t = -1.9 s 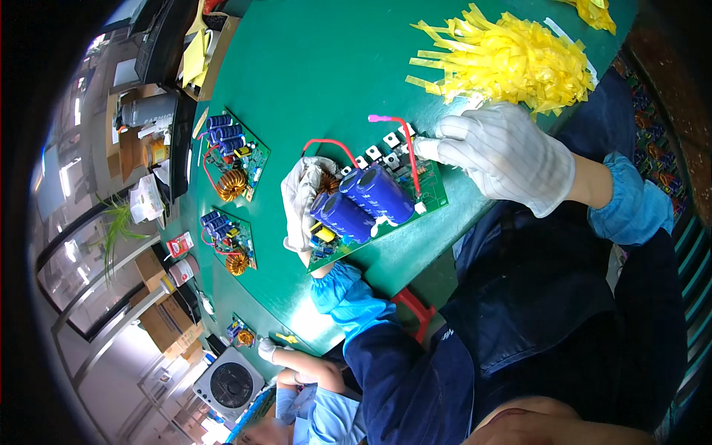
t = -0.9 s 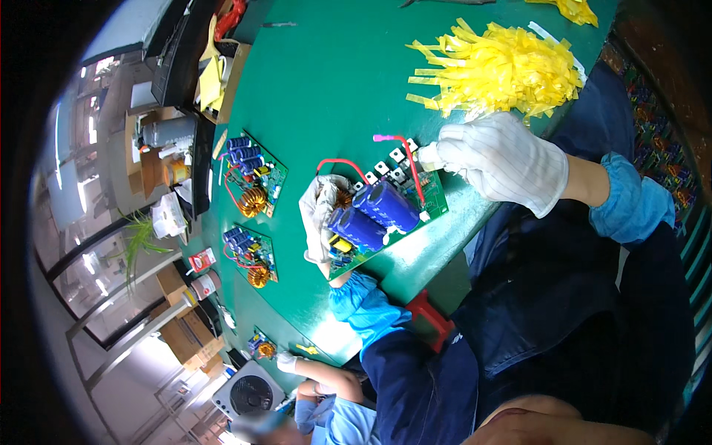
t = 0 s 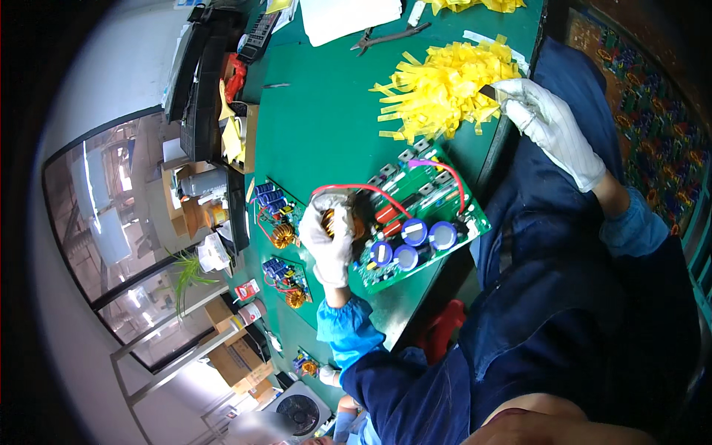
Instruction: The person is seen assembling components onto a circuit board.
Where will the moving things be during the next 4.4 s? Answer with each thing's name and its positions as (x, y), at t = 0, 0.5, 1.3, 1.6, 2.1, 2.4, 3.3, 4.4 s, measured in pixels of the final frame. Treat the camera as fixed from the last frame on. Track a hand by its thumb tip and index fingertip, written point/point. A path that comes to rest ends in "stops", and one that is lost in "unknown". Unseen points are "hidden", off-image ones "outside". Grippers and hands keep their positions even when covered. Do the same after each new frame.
green circuit board with blue capacitors and copper coil: (406, 218) (429, 193) (448, 192) stops
small scraper blade with taped handle: (496, 93) (506, 130) (479, 155) stops
left hand: (343, 208)/(343, 201) (343, 211)/(349, 200) (447, 169)/(442, 154) (449, 166)/(443, 151) (447, 165)/(441, 148) (446, 160)/(446, 161) (448, 163)/(440, 145) (449, 164)/(442, 153)
right hand: (507, 108)/(501, 94) (515, 137)/(509, 122) (484, 156)/(486, 150) (482, 158)/(483, 150) (492, 158)/(484, 154) (495, 156)/(492, 150) (496, 156)/(488, 153) (487, 163)/(476, 155)

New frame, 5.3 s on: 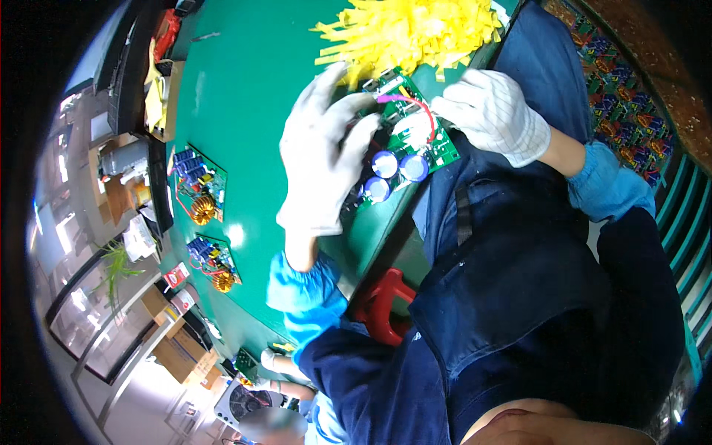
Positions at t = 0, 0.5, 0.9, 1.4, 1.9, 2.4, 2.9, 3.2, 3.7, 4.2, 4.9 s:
green circuit board with blue capacitors and copper coil: (395, 142) (368, 148) (335, 158) (294, 167) (277, 175) (278, 167) (290, 170) (261, 215) (298, 260) (285, 272) (285, 272)
small scraper blade with taped handle: (436, 109) (473, 81) (474, 76) (495, 65) (492, 64) (521, 44) (517, 31) (505, 31) (525, 30) (521, 34) (516, 30)
left hand: (369, 124)/(359, 100) (334, 160)/(281, 132) (291, 161)/(246, 138) (265, 162)/(266, 89) (235, 178)/(226, 116) (244, 163)/(214, 119) (251, 171)/(220, 137) (226, 229)/(192, 226) (275, 296)/(256, 305) (330, 167)/(270, 180) (457, 147)/(411, 103)
right hand: (451, 114)/(437, 102) (487, 89)/(489, 80) (493, 80)/(493, 70) (507, 72)/(509, 61) (502, 71)/(503, 59) (524, 60)/(520, 42) (515, 47)/(510, 29) (507, 45)/(503, 29) (521, 44)/(514, 29) stops

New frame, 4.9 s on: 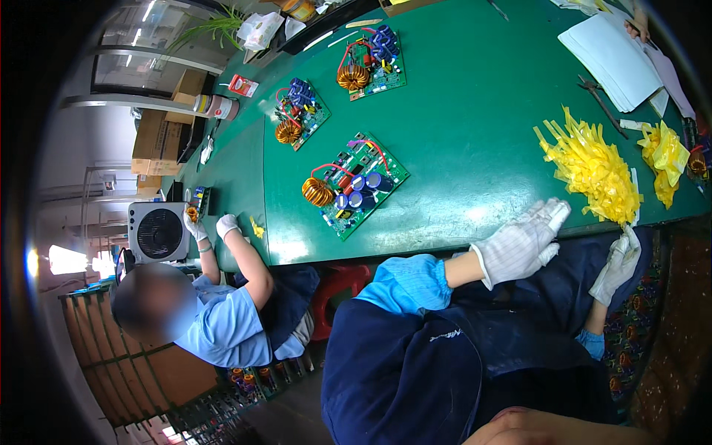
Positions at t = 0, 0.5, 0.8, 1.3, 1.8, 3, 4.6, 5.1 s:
small scraper blade with taped handle: (627, 231) (638, 237) (639, 238) (628, 226) hidden (620, 216) (628, 218) (583, 210)
left hand: (552, 248)/(562, 203) (574, 284)/(575, 266) (542, 245)/(547, 210) (498, 151)/(468, 113) (550, 272)/(575, 232) (516, 44)/(500, 23) (558, 261)/(581, 238) (549, 285)/(572, 256)
right hand: (623, 239)/(627, 228) (634, 248)/(637, 235) (634, 246)/(637, 232) (623, 233)/(627, 219) (631, 255)/(635, 240) (619, 208)/(628, 192) (626, 211)/(628, 197) (582, 203)/(575, 184)

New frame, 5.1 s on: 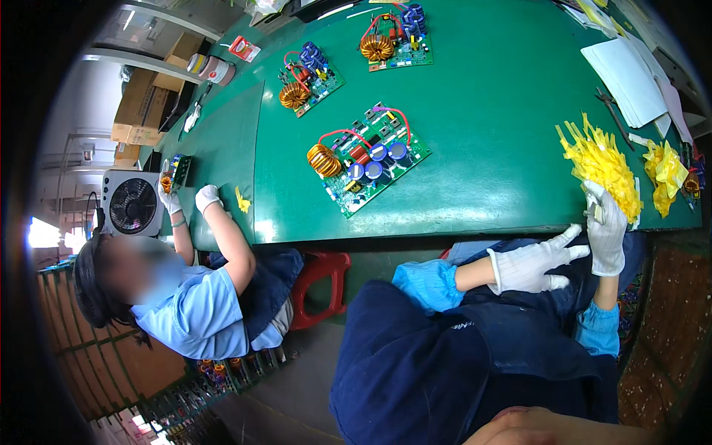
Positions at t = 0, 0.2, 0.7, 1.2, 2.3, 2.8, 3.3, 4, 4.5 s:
green circuit board with blue capacitors and copper coil: (368, 159) (368, 159) (365, 159) (477, 132) (508, 138) (506, 142) (490, 128) (488, 159) (494, 157)
small scraper blade with taped handle: (595, 209) (596, 210) (528, 337) (528, 381) hidden hidden (606, 179) (599, 175) (604, 180)
left hand: (561, 278)/(586, 251) (529, 240)/(542, 215) (321, 145)/(322, 137) (452, 130)/(448, 113) (504, 111)/(490, 114) (498, 122)/(489, 127) (462, 98)/(458, 102) (470, 123)/(463, 116) (463, 100)/(465, 110)
right hand: (594, 203)/(590, 184) (592, 202)/(589, 182) (533, 304)/(539, 261) (527, 343)/(526, 307) (553, 172)/(547, 177) (555, 176)/(547, 188) (594, 168)/(573, 170) stops

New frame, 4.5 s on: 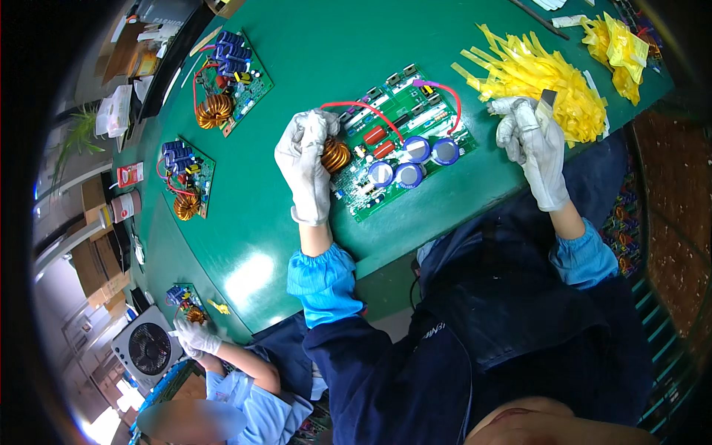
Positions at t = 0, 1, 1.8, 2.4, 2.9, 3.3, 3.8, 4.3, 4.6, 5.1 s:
green circuit board with blue capacitors and copper coil: (397, 142) (407, 147) (405, 152) (406, 148) (410, 154) (410, 152) (402, 154) (400, 150) stops
small scraper blade with taped handle: (545, 105) (484, 109) hidden hidden (503, 108) (504, 111) (506, 116) (469, 161) stops
left hand: (317, 118)/(328, 124) (287, 129)/(322, 147) (283, 126)/(311, 148) (292, 122)/(324, 136) (314, 163)/(333, 167) (307, 154)/(340, 172) (306, 119)/(333, 139) (298, 120)/(324, 144) stops
right hand: (520, 102)/(494, 107) (475, 141)/(462, 118) (480, 142)/(469, 118) (487, 132)/(471, 110) (481, 135)/(484, 104) (480, 135)/(482, 106) (513, 137)/(516, 114) (496, 171)/(485, 155) (490, 174)/(488, 165) (486, 174)/(484, 161)

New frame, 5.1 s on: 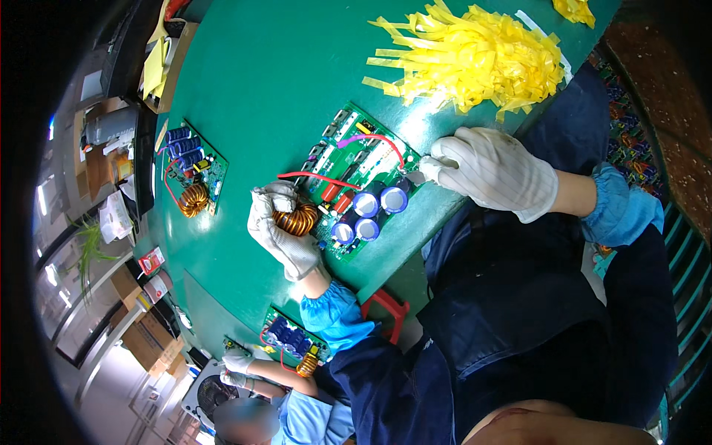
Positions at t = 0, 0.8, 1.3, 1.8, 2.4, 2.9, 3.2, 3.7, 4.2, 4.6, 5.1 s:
green circuit board with blue capacitors and copper coil: (350, 181) (355, 181) (356, 180) (355, 182) (358, 191) (360, 166) (355, 184) (355, 183) (353, 188) (358, 181) (341, 203)
small scraper blade with taped handle: (419, 176) (428, 163) (427, 166) (426, 164) (443, 145) (445, 140) (442, 151) (450, 153) (451, 159) (463, 150) hidden
left hand: (257, 195)/(285, 206) (260, 192)/(288, 205) (259, 193)/(288, 204) (263, 194)/(289, 203) (275, 166)/(296, 163) (279, 143)/(300, 140) (275, 158)/(302, 163) (278, 162)/(307, 171) (284, 162)/(311, 173) (288, 153)/(314, 162) (290, 175)/(316, 185)
right hand: (444, 178)/(438, 164) (451, 161)/(436, 156) (447, 161)/(434, 161) (449, 160)/(439, 160) (456, 141)/(421, 149) (448, 140)/(425, 135) (447, 151)/(424, 147) (462, 156)/(437, 150) (458, 160)/(440, 155) (470, 149)/(447, 146) (486, 141)/(466, 133)

